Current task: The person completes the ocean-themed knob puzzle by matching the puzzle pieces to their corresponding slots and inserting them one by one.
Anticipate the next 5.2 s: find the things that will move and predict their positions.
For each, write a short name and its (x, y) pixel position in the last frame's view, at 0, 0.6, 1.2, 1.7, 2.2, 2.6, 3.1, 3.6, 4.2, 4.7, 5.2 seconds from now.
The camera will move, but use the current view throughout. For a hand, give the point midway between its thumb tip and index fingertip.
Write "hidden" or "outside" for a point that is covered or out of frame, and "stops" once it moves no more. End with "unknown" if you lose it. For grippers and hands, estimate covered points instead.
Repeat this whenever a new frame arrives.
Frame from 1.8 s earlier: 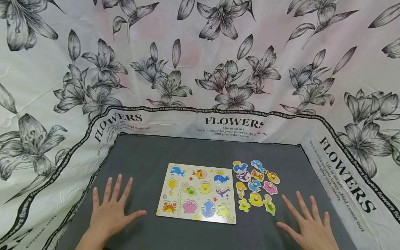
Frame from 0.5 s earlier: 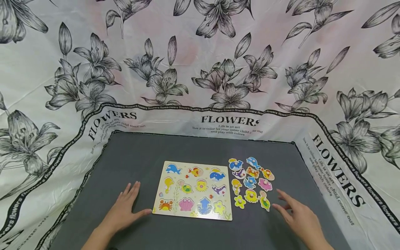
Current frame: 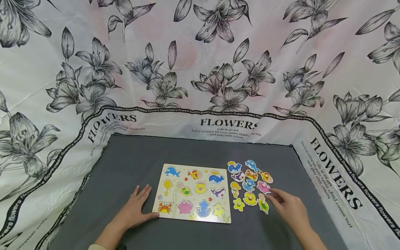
light blue dolphin puzzle piece: (252, 165) (252, 165) (252, 165) (252, 165) (252, 165) (250, 165) (249, 165) (249, 164) (244, 159) (231, 156) (218, 156)
right hand: (269, 192) (266, 182) (265, 174) (259, 167) (256, 165) (255, 164) (254, 163) (254, 163) (249, 157) (235, 153) (222, 154)

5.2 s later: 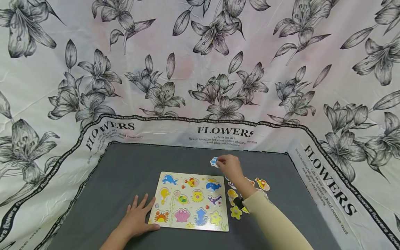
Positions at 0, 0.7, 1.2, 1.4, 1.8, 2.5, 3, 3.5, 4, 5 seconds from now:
light blue dolphin puzzle piece: (215, 162) (194, 164) (181, 167) (177, 169) (173, 172) (167, 178) (167, 179) (166, 178) (169, 179) (169, 179)
right hand: (219, 161) (199, 163) (186, 166) (182, 168) (177, 171) (172, 177) (171, 177) (170, 176) (171, 169) (185, 167)

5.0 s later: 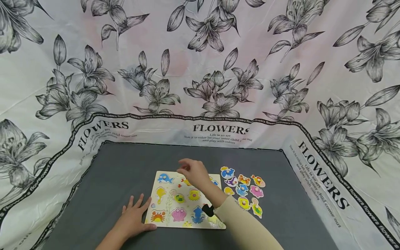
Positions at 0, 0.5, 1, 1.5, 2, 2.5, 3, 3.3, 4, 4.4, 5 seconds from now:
orange and yellow fish puzzle piece: (258, 181) (258, 181) (258, 181) (258, 181) (258, 181) (258, 181) (258, 181) (257, 179) (257, 176) (253, 173) (242, 170)
right hand: (181, 166) (201, 162) (216, 164) (231, 164) (241, 165) (256, 168) (261, 174) (261, 178) (261, 176) (257, 171) (246, 166)

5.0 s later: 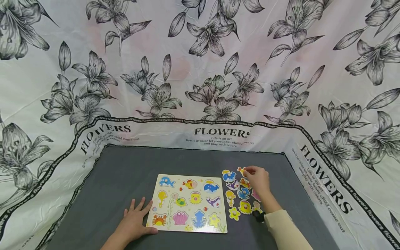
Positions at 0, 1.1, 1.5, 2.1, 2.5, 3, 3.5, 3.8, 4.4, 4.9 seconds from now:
orange and yellow fish puzzle piece: (243, 172) (218, 169) (212, 170) (199, 172) (194, 174) (189, 180) stops
right hand: (247, 169) (222, 167) (215, 168) (203, 170) (198, 171) (192, 177) (191, 181) (191, 182) (193, 175) (202, 167)

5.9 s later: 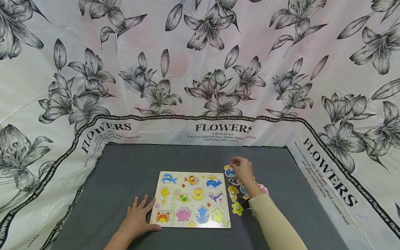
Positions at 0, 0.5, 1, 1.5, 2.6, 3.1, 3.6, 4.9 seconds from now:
blue whale puzzle piece with yellow spout: (230, 172) (229, 171) (229, 168) (223, 170) (211, 180) stops
right hand: (234, 161) (233, 169) (232, 167) (226, 168) (214, 179) (213, 179) (219, 171) (233, 191)

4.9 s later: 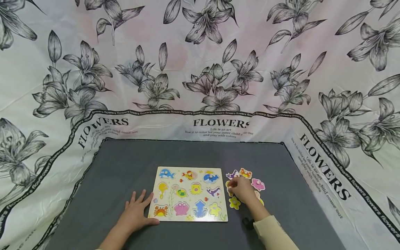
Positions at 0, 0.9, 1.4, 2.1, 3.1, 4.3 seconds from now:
yellow seahorse puzzle piece: (230, 187) (214, 178) (198, 176) (175, 182) (162, 191) (162, 189)
right hand: (231, 187) (214, 177) (199, 174) (177, 179) (164, 190) (180, 181)

